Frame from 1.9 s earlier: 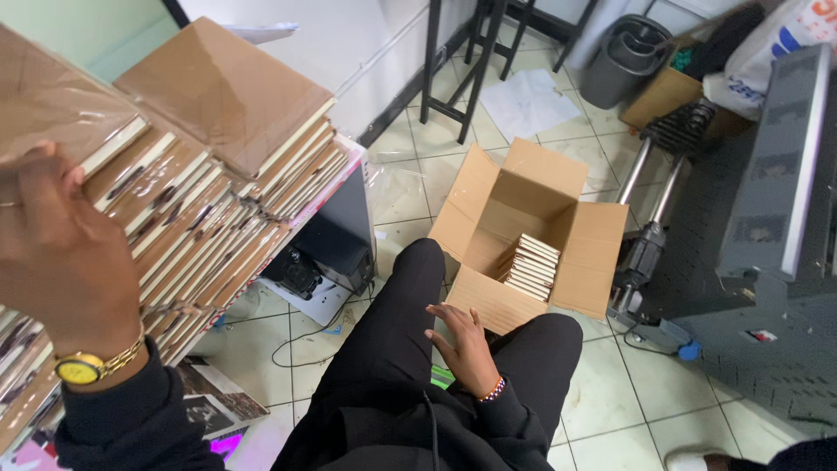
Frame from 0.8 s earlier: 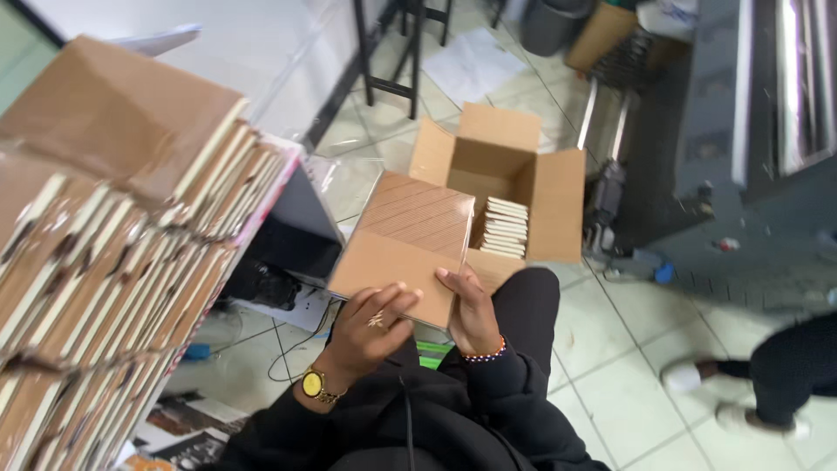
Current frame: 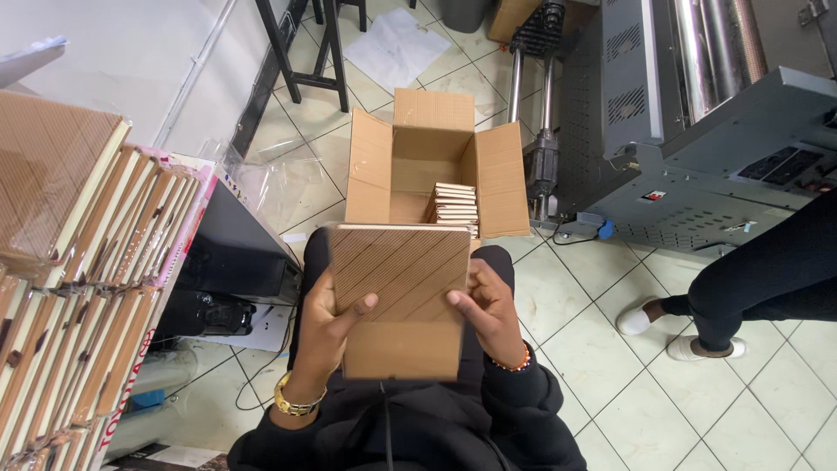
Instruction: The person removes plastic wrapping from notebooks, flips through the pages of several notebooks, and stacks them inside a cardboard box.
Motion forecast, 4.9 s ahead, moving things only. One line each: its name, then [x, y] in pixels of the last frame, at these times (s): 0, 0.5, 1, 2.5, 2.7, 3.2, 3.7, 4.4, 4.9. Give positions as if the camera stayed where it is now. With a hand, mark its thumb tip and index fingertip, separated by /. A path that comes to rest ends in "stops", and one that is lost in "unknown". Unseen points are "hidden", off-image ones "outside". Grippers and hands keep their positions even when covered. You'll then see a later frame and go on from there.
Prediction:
brown striped notebook: [400, 298] [433, 322] [353, 276] [360, 283] [362, 284] [364, 294] [343, 282] [347, 290] [336, 277]
clear plastic sleeve: [400, 298] [433, 322] [353, 276] [360, 283] [362, 284] [364, 294] [343, 282] [347, 290] [341, 279]
left hand: [379, 293]/[367, 259] [392, 325]/[425, 313] [316, 284]/[302, 254] [331, 286]/[313, 258] [330, 284]/[317, 259] [327, 277]/[323, 258] [303, 272]/[298, 253] [300, 271]/[301, 248] [301, 276]/[290, 260]
right hand: [449, 288]/[445, 265] [485, 275]/[459, 256] [442, 285]/[439, 262] [460, 279]/[455, 294] [466, 283]/[457, 293] [475, 309]/[463, 314] [429, 323]/[445, 302] [436, 357]/[433, 364] [402, 333]/[399, 321]

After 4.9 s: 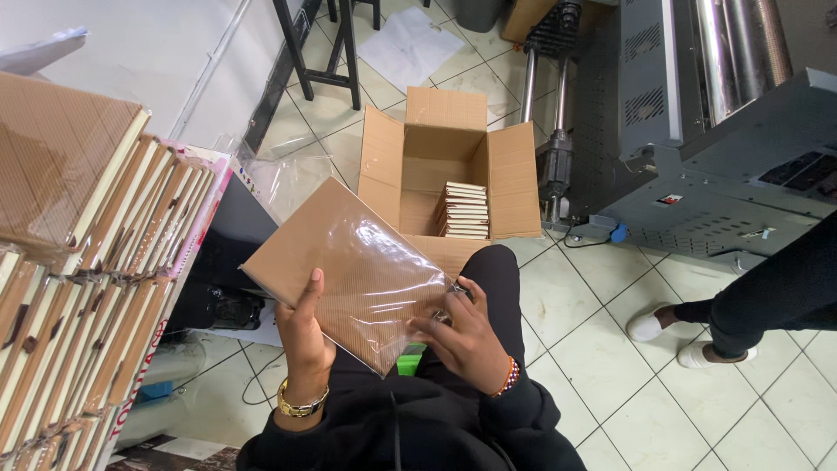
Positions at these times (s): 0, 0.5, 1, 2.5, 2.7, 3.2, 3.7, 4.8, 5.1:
brown striped notebook: [351, 275] [355, 277] [354, 277] [332, 271] [339, 275] [381, 291] [390, 270] [380, 282] [369, 291]
clear plastic sleeve: [356, 277] [359, 280] [359, 280] [335, 274] [339, 275] [381, 291] [390, 270] [380, 282] [369, 291]
left hand: [316, 273]/[305, 257] [327, 278]/[315, 258] [324, 278]/[312, 260] [299, 284]/[281, 260] [316, 296]/[307, 282] [366, 327]/[361, 294] [303, 297]/[296, 257] [271, 297]/[281, 287] [254, 292]/[259, 294]
right hand: [416, 333]/[413, 321] [412, 332]/[405, 330] [416, 331]/[408, 332] [434, 336]/[420, 317] [436, 313]/[436, 302] [440, 334]/[438, 305] [464, 317]/[463, 277] [457, 328]/[445, 286] [453, 349]/[440, 303]

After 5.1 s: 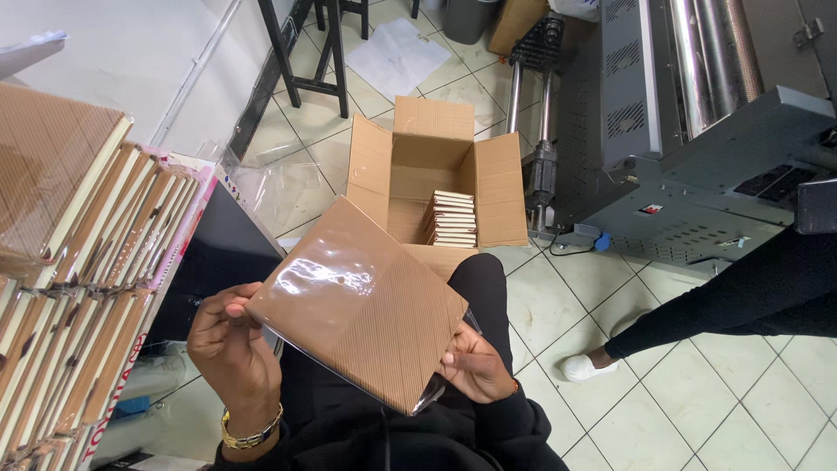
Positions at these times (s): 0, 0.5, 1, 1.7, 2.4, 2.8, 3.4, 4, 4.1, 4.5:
brown striped notebook: [358, 301] [357, 308] [359, 310] [360, 313] [365, 308] [379, 305] [396, 299] [403, 297] [406, 299] [413, 288]
clear plastic sleeve: [358, 301] [355, 308] [353, 308] [344, 307] [345, 303] [326, 286] [335, 264] [310, 256] [304, 257] [316, 241]
left hand: [240, 304]/[245, 306] [238, 322]/[246, 323] [243, 328]/[251, 329] [231, 333]/[239, 332] [240, 327]/[248, 328] [219, 328]/[199, 287] [303, 283]/[315, 268] [245, 277]/[280, 258] [233, 275]/[267, 252] [310, 272]/[336, 256]
right hand: [443, 359]/[430, 313] [437, 351]/[429, 332] [432, 343]/[429, 336] [442, 349]/[431, 327] [447, 347]/[438, 327] [452, 340]/[447, 320] [467, 339]/[483, 337] [472, 324]/[471, 297] [475, 323]/[474, 293] [482, 319]/[483, 288]

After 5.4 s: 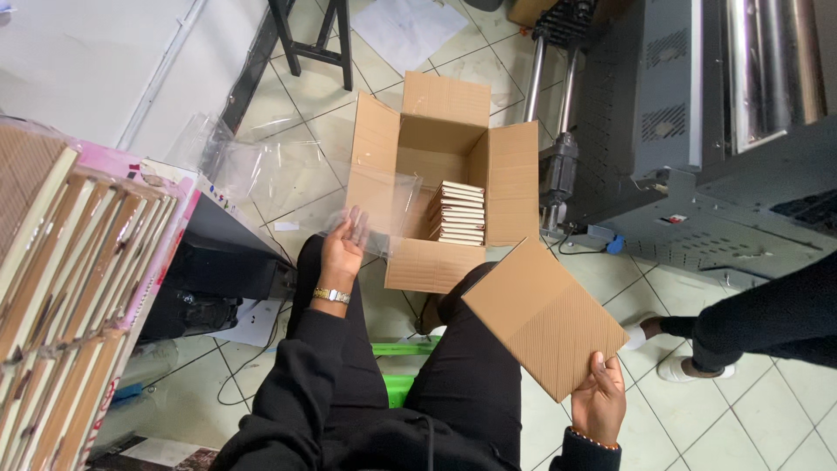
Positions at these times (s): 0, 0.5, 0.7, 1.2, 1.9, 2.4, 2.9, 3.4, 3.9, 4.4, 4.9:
brown striped notebook: [544, 318] [514, 274] [510, 276] [507, 276] [490, 194] [469, 172] [458, 194] [454, 197] [456, 195] [457, 205] [458, 207]
clear plastic sleeve: [373, 212] [284, 166] [281, 151] stops
left hand: [351, 222]/[348, 210] [272, 188]/[274, 183] [271, 198]/[279, 199] [313, 176]/[321, 169] [438, 203]/[438, 198] [449, 201]/[451, 184] [455, 215]/[447, 192] [457, 212]/[443, 188] [454, 205]/[443, 181] [448, 200]/[443, 185] [444, 198]/[444, 190]
right hand: [600, 356]/[602, 336] [561, 290]/[562, 275] [553, 287]/[556, 276] [550, 285]/[550, 274] [506, 204]/[512, 208] [483, 171]/[478, 163] [468, 189]/[458, 184] [457, 200]/[460, 190] [457, 193]/[463, 184] [464, 206]/[466, 199] [471, 210]/[467, 204]

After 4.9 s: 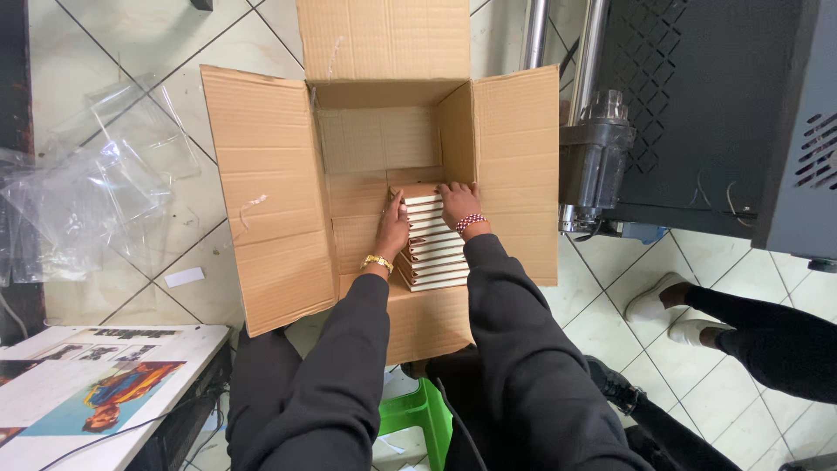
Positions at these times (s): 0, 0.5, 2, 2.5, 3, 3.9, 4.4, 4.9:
brown striped notebook: [426, 196] [424, 193] [424, 223] stops
left hand: [404, 208]/[402, 190] [401, 196]/[400, 175] outside outside unknown
right hand: [446, 202]/[439, 191] [452, 201]/[437, 176] outside outside unknown

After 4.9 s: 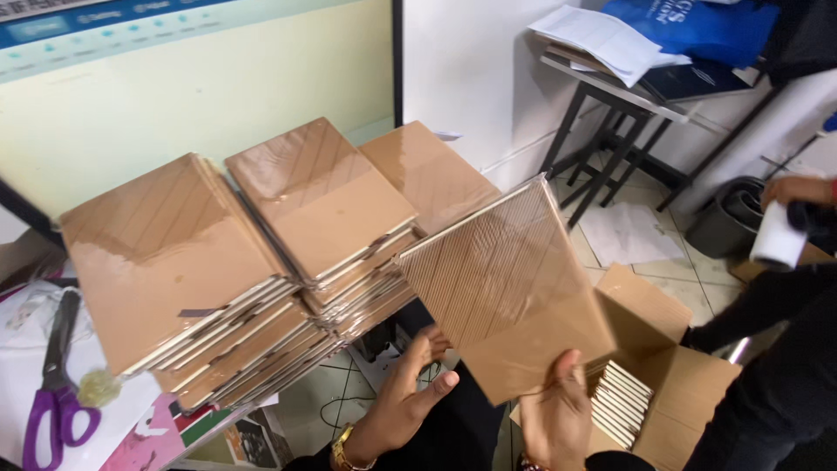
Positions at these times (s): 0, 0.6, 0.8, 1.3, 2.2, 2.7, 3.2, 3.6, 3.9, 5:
plastic-wrapped brown notebook: [507, 290] [523, 340] [563, 339] [522, 333] [467, 375] [466, 381] [464, 397] [465, 392] [459, 395] [487, 398]
left hand: [451, 372]/[440, 323] [492, 366]/[484, 346] [520, 378]/[519, 347] [502, 367]/[516, 347] [471, 384]/[498, 363] [475, 388]/[503, 375] [476, 411]/[506, 400] [474, 406]/[505, 391] [473, 407]/[499, 400] [489, 412]/[510, 395]
right hand: [571, 357]/[568, 326] [567, 373]/[601, 361] [516, 373]/[575, 362] [546, 360]/[565, 364] [532, 381]/[531, 374] [523, 397]/[528, 388] [522, 423]/[531, 426] [519, 416]/[521, 410] [517, 422]/[521, 425] [546, 417]/[535, 409]

